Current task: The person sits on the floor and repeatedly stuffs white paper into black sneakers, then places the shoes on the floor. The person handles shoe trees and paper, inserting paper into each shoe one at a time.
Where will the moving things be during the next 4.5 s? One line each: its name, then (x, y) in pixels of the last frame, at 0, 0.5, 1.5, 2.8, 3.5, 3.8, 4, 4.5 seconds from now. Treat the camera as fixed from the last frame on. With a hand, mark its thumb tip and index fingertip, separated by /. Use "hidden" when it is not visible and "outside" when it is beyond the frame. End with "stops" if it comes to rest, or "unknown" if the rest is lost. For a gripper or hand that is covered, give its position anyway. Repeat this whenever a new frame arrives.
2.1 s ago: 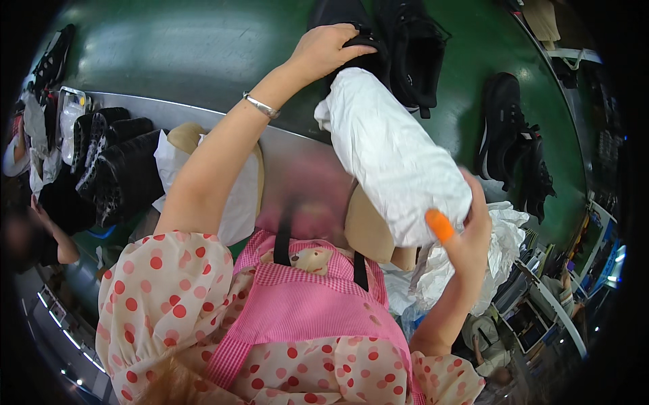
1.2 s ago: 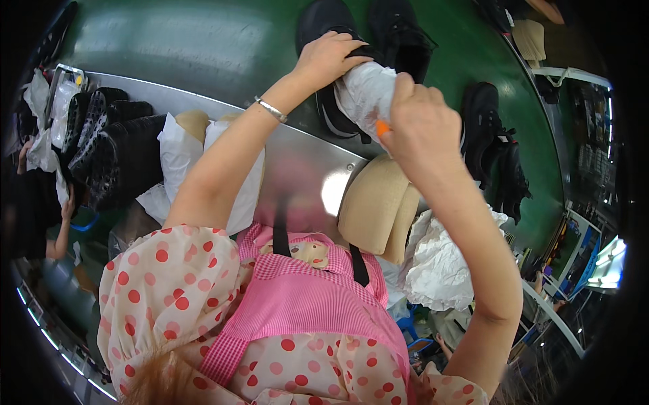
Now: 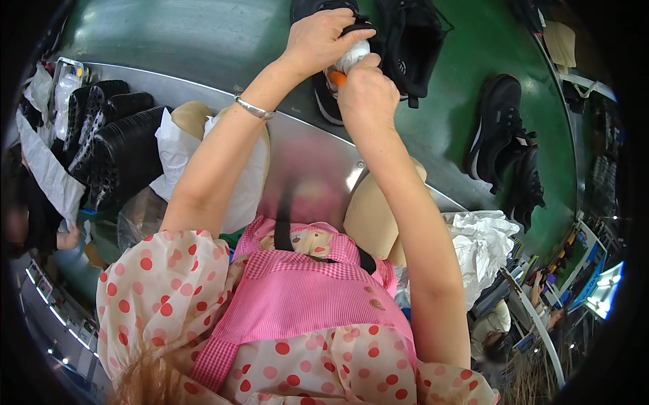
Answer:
black sneaker: (327, 43) (332, 49) (324, 36) (297, 23) (301, 18) (346, 30) (367, 37) (352, 56)
white paper bundle: (351, 58) (336, 68) (329, 57) (309, 46) (306, 40) (370, 38) (371, 29) (355, 43)
black sneaker: (410, 43) (410, 43) (410, 43) (410, 43) (372, 7) (433, 74) (428, 108) (428, 108)
tan shoe tree: (399, 251) (399, 251) (399, 251) (399, 251) (399, 251) (399, 251) (399, 251) (419, 229)
left hand: (368, 35)/(350, 33) (347, 49)/(367, 38) (312, 64)/(293, 32) (304, 35)/(321, 47) (300, 24)/(311, 36) (355, 19)/(357, 31) (374, 36)/(366, 35) (366, 218)/(390, 190)
right hand: (339, 73)/(366, 70) (335, 86)/(361, 70) (334, 66)/(359, 50) (324, 39)/(334, 31) (351, 58)/(372, 40) (422, 118)/(426, 102) (435, 172)/(449, 153) (379, 221)/(414, 208)

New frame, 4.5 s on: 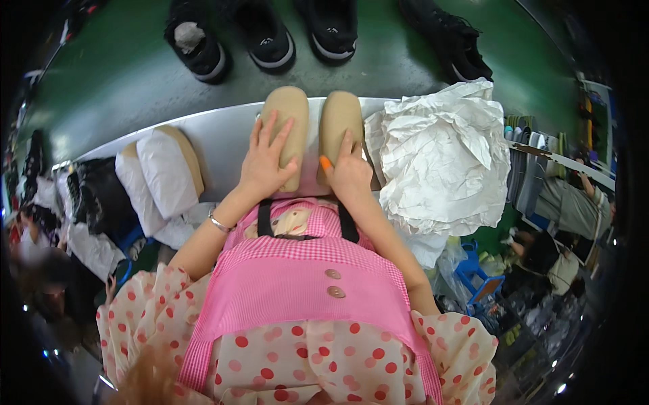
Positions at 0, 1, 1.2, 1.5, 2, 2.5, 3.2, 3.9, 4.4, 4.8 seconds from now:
black sneaker: (262, 30) (262, 30) (262, 30) (262, 30) (262, 30) (262, 30) (262, 30) (229, 19) (333, 29) (333, 29)
black sneaker with tag: (331, 25) (331, 25) (331, 25) (331, 25) (331, 25) (331, 25) (331, 25) (284, 18) (439, 42) (439, 42)
tan shoe tree: (283, 137) (262, 145) stops
tan shoe tree: (341, 137) (331, 127) (335, 160) (355, 164) (325, 133) (323, 157) (325, 147) (330, 162) stops
white paper sheet: (446, 160) (446, 160) (446, 160) (446, 160) (446, 160) (446, 160) (446, 160) (444, 150) (438, 175) (441, 192)
left hand: (294, 160)/(293, 121) (329, 86)/(336, 93) (337, 114)/(347, 119) (342, 179)/(337, 155) (286, 152)/(307, 134) (303, 187)/(299, 168) (320, 105)/(315, 102) (254, 35)/(242, 26) (421, 85)/(415, 73) (433, 148)/(422, 113)
right hand: (324, 163)/(353, 131) (349, 144)/(360, 121) (353, 125)/(370, 97) (366, 127)/(388, 105) (349, 147)/(340, 124) (341, 184)/(336, 157) (446, 156)/(453, 148) (464, 172)/(469, 166) (464, 185)/(470, 176) (475, 174)/(475, 165)

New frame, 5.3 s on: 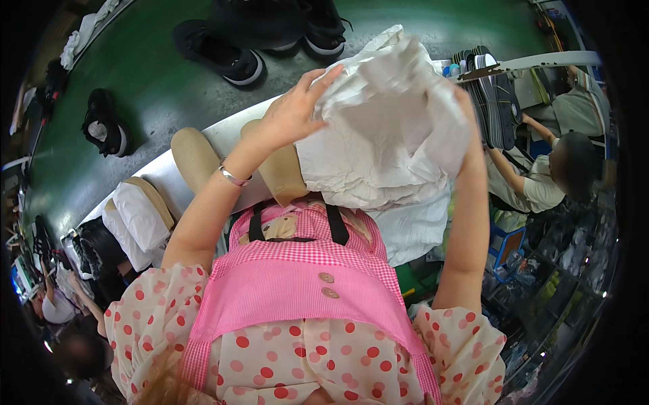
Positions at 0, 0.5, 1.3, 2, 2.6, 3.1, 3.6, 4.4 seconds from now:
tan shoe tree: (279, 167) (279, 167) (279, 167) (279, 167) (288, 166) (185, 82) hidden hidden
white paper sheet: (383, 127) (320, 122) (332, 128) (321, 89) (405, 87) (141, 360) (187, 180) (168, 173)
left hand: (323, 127)/(336, 68) (287, 56)/(295, 29) (240, 45)/(248, 34) (303, 46)/(312, 59) (281, 145)/(274, 137) (173, 78)/(177, 47) (195, 146)/(206, 118) (192, 157)/(204, 128)
right hand: (420, 98)/(423, 84) (406, 103)/(415, 70) (456, 71)/(434, 61) (348, 104)/(367, 46) (474, 109)/(482, 87) (334, 166)/(272, 183) (195, 61)/(168, 32) (227, 157)/(239, 97)

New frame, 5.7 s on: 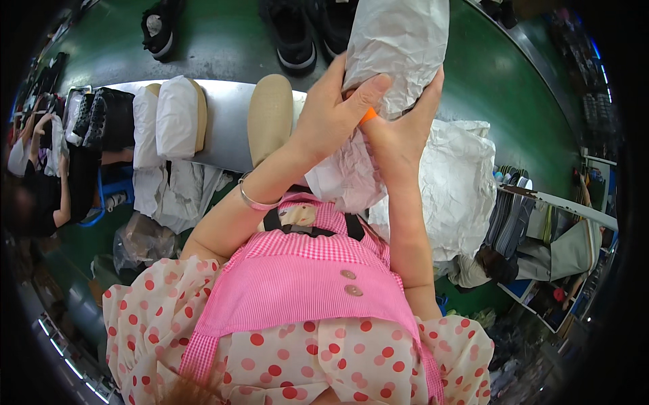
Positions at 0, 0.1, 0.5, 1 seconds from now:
white paper sheet: (380, 86) (374, 87) (350, 91) (348, 110)
left hand: (381, 83)/(364, 55) (375, 75)/(365, 58) (345, 45)/(344, 48) (324, 46)/(354, 57)
right hand: (352, 98)/(435, 66) (352, 98)/(432, 61) (363, 94)/(387, 69) (385, 84)/(369, 82)

